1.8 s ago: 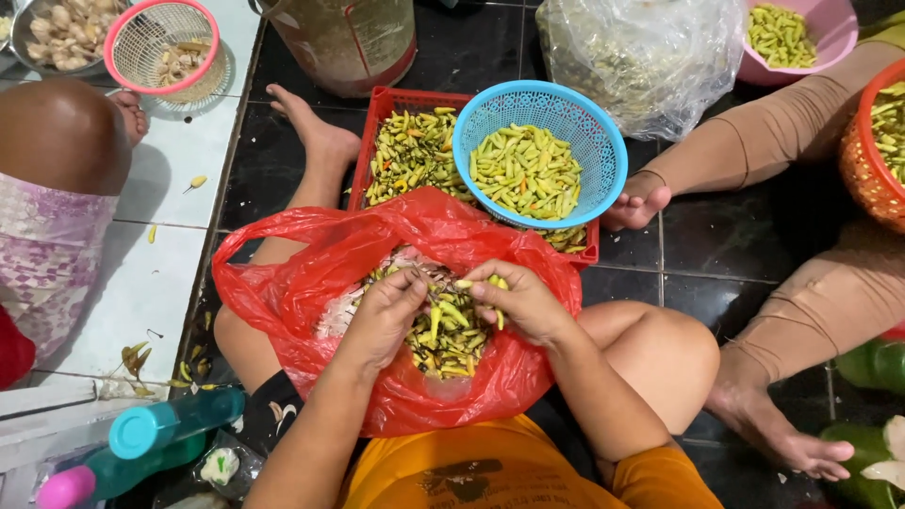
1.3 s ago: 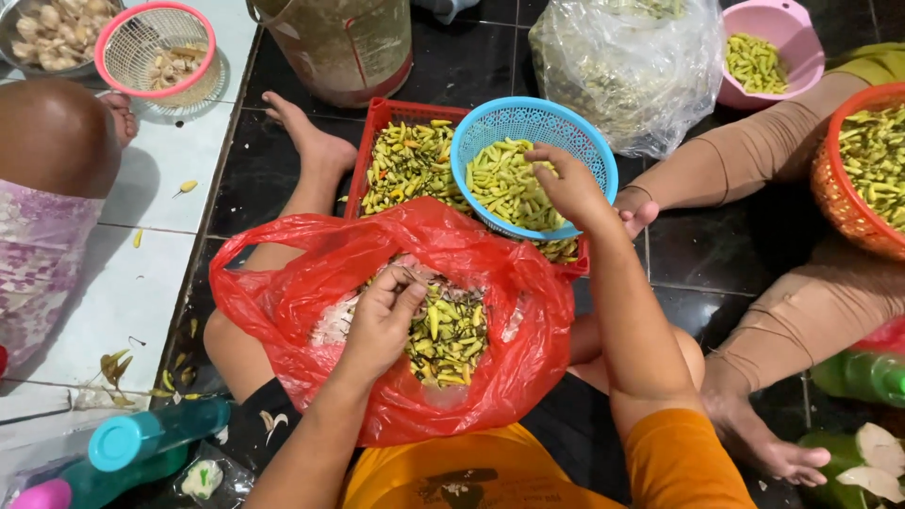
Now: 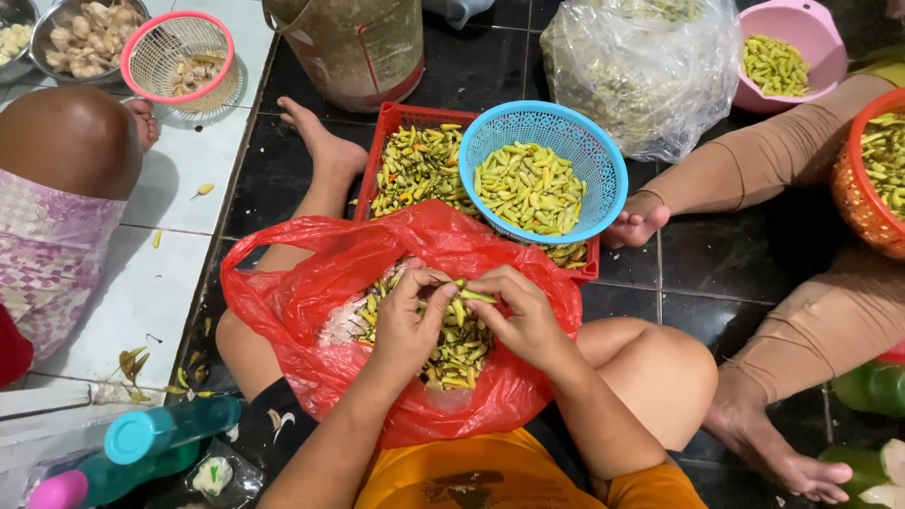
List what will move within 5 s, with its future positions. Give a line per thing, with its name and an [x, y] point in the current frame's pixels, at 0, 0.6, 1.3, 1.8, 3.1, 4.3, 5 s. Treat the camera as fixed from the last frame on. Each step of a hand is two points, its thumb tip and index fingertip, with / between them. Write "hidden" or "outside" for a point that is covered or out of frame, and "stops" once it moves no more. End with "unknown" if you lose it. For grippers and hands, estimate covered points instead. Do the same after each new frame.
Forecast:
handful of green chili peppers: [477, 296] [469, 299] [497, 275] [496, 292] [473, 308] hidden [497, 316]
left hand: [455, 285]/[446, 284] [443, 282]/[438, 285] [416, 284]/[411, 263] [435, 314]/[428, 307] [435, 307]/[431, 302] [467, 318]/[464, 313] [460, 328]/[463, 332]
right hand: [469, 304]/[465, 286] [475, 306]/[467, 289] [502, 274]/[487, 257] [497, 271]/[490, 272] [455, 323]/[454, 302] [487, 316]/[489, 312] [487, 316]/[478, 311]

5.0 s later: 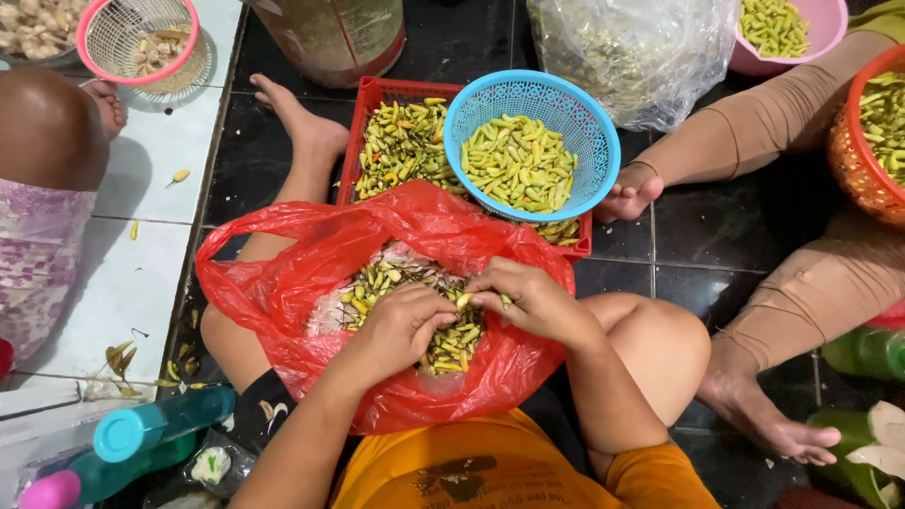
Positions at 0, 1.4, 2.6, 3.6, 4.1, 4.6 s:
handful of green chili peppers: [488, 300] [475, 286] [466, 291] [490, 286] [473, 287] [480, 294]
left hand: [450, 313]/[454, 317] [435, 286]/[440, 282] [428, 310]/[426, 299] [389, 300]/[396, 288] [428, 307]/[428, 301] [437, 307]/[441, 306]
right hand: [477, 299]/[468, 294] [451, 299]/[453, 284] [448, 302]/[444, 285] [488, 261]/[482, 258] [449, 298]/[449, 278] [456, 289]/[451, 286]

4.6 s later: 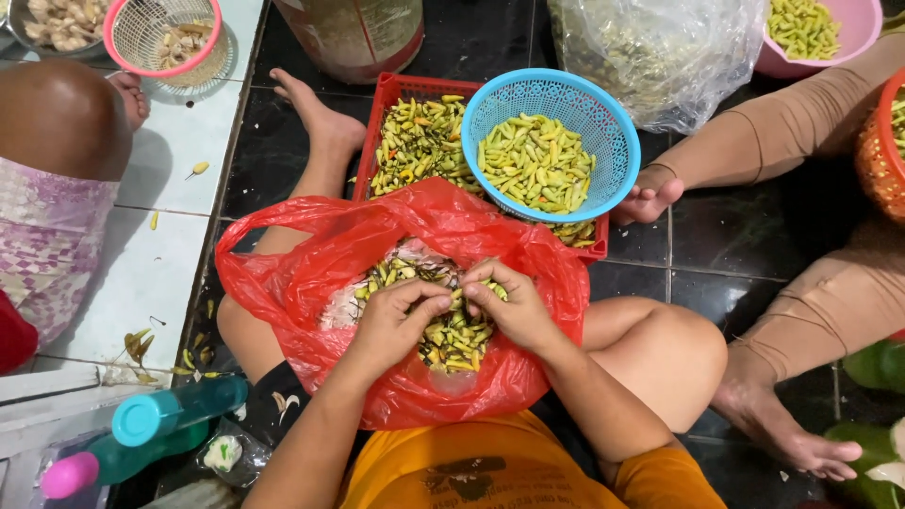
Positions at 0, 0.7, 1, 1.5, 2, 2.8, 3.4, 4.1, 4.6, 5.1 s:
handful of green chili peppers: [491, 291] [505, 285] [498, 284] [477, 288] [456, 292] [460, 299] [481, 291] [512, 284] [482, 281] [508, 282]
left hand: [447, 303]/[451, 302] [439, 282]/[433, 277] [448, 285]/[443, 278] [383, 274]/[389, 268] [364, 296]/[362, 271] [394, 309]/[393, 291] [435, 307]/[441, 310] [445, 315]/[447, 300] [438, 309]/[437, 245] [468, 301]/[461, 293]
right hand: [466, 285]/[462, 283] [501, 260]/[498, 256] [492, 264]/[487, 258] [435, 298]/[438, 290] [443, 297]/[442, 284] [435, 307]/[431, 287] [463, 290]/[455, 288] [507, 255]/[500, 260] [459, 284]/[457, 274] [481, 276]/[477, 261]

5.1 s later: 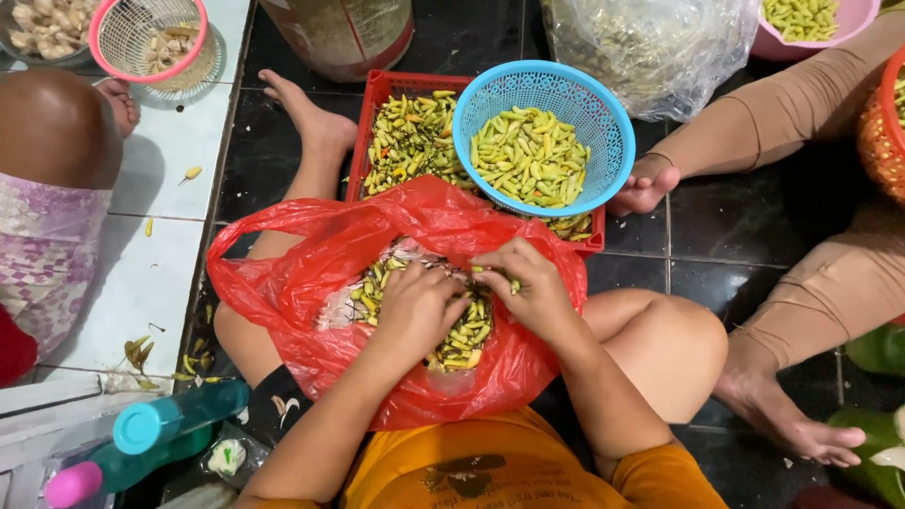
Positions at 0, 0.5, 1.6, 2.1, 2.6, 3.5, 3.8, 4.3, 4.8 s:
handful of green chili peppers: [506, 281] [488, 277] [502, 290] [478, 281] [494, 278] hidden hidden hidden hidden
left hand: [467, 302]/[460, 294] [456, 296]/[455, 258] [457, 312]/[451, 302] [429, 277]/[430, 274] [421, 281]/[423, 274] [443, 303]/[440, 298] [454, 295]/[450, 296] [432, 309]/[430, 300] [436, 306]/[428, 299]
right hand: [478, 277]/[474, 261] [471, 288]/[466, 262] [491, 264]/[486, 261] [458, 303]/[459, 269] [469, 279]/[466, 267] [509, 195]/[507, 177] [493, 242]/[492, 227] [478, 278]/[474, 261] [472, 311]/[470, 303]

